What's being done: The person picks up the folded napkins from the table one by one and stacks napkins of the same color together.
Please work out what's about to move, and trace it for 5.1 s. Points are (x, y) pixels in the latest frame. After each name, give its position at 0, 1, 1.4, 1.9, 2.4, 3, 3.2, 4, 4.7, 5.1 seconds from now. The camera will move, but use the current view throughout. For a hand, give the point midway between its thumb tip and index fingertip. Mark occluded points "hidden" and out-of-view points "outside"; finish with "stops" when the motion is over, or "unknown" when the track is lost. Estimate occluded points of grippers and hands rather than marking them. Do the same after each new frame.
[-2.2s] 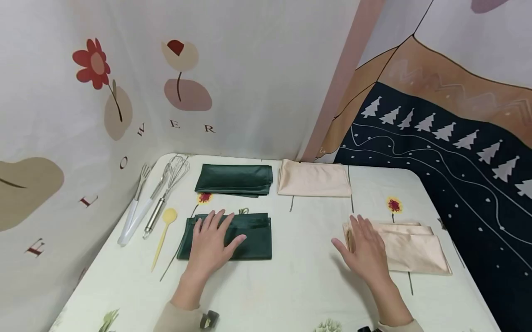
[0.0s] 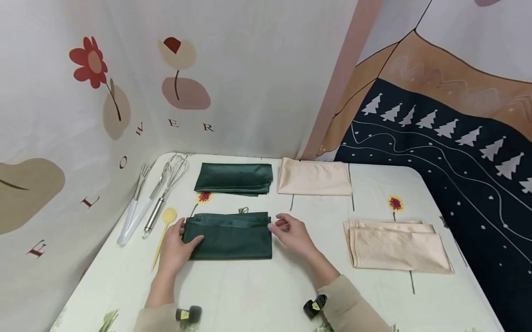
folded dark green napkin: (228, 237) (227, 236) (227, 237) (227, 237) (228, 237) (229, 237) (229, 236) (232, 231) (233, 207) (234, 198)
left hand: (183, 228) (185, 227) (182, 228) (181, 228) (180, 238) (183, 233) (183, 232) (186, 226) (188, 203) (191, 194)
right hand: (265, 221) (255, 224) (252, 225) (249, 230) (253, 236) (253, 240) (253, 239) (256, 233) (258, 210) (259, 201)

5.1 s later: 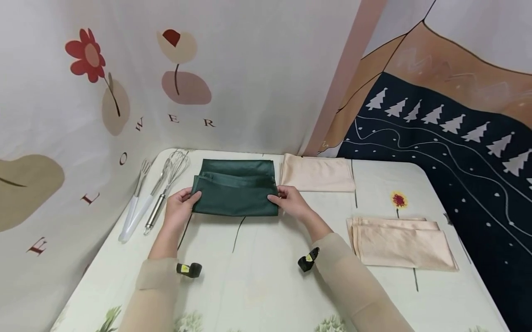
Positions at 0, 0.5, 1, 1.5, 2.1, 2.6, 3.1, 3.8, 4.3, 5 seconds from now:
folded dark green napkin: (235, 195) (235, 187) (238, 176) (237, 173) stops
left hand: (192, 190) (192, 181) (197, 171) (198, 167) (194, 164) (192, 171) (190, 172) (193, 171) (215, 180) (236, 197)
right hand: (261, 198) (260, 189) (262, 177) (260, 168) (257, 171) (258, 175) (259, 174) (263, 173) (270, 181) (288, 194)

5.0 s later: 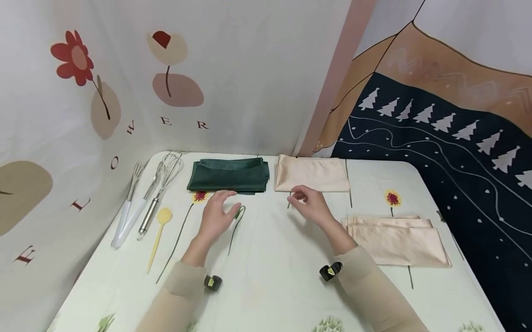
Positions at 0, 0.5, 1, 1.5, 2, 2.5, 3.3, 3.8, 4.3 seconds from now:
left hand: (231, 199) (239, 206) (251, 212) (269, 216) (290, 219) (314, 224) (341, 228) (346, 237) (355, 232)
right hand: (283, 195) (304, 202) (329, 210) (354, 211) (380, 213) (404, 221) (429, 229) (422, 235) (420, 236)

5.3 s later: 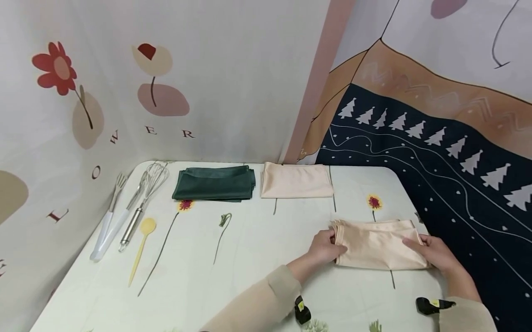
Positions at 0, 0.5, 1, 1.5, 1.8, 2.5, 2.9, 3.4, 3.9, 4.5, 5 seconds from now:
folded peach napkin: (379, 245) (378, 244) (377, 244) (377, 245) (378, 243) (372, 234) (366, 226) (355, 218) (335, 201) (315, 189) (303, 179)
left hand: (340, 247) (334, 244) (334, 244) (334, 244) (333, 243) (329, 233) (323, 224) (314, 214) (295, 200) (276, 187) (266, 178)

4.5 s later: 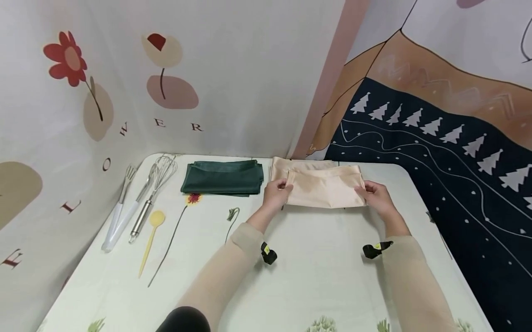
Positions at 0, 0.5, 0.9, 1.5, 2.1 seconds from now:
folded peach napkin: (325, 186) (312, 175) (307, 171) (305, 175) (306, 176)
left hand: (284, 183) (275, 174) (270, 167) (265, 169) (263, 172)
right hand: (349, 186) (337, 173) (331, 168) (330, 171) (333, 175)

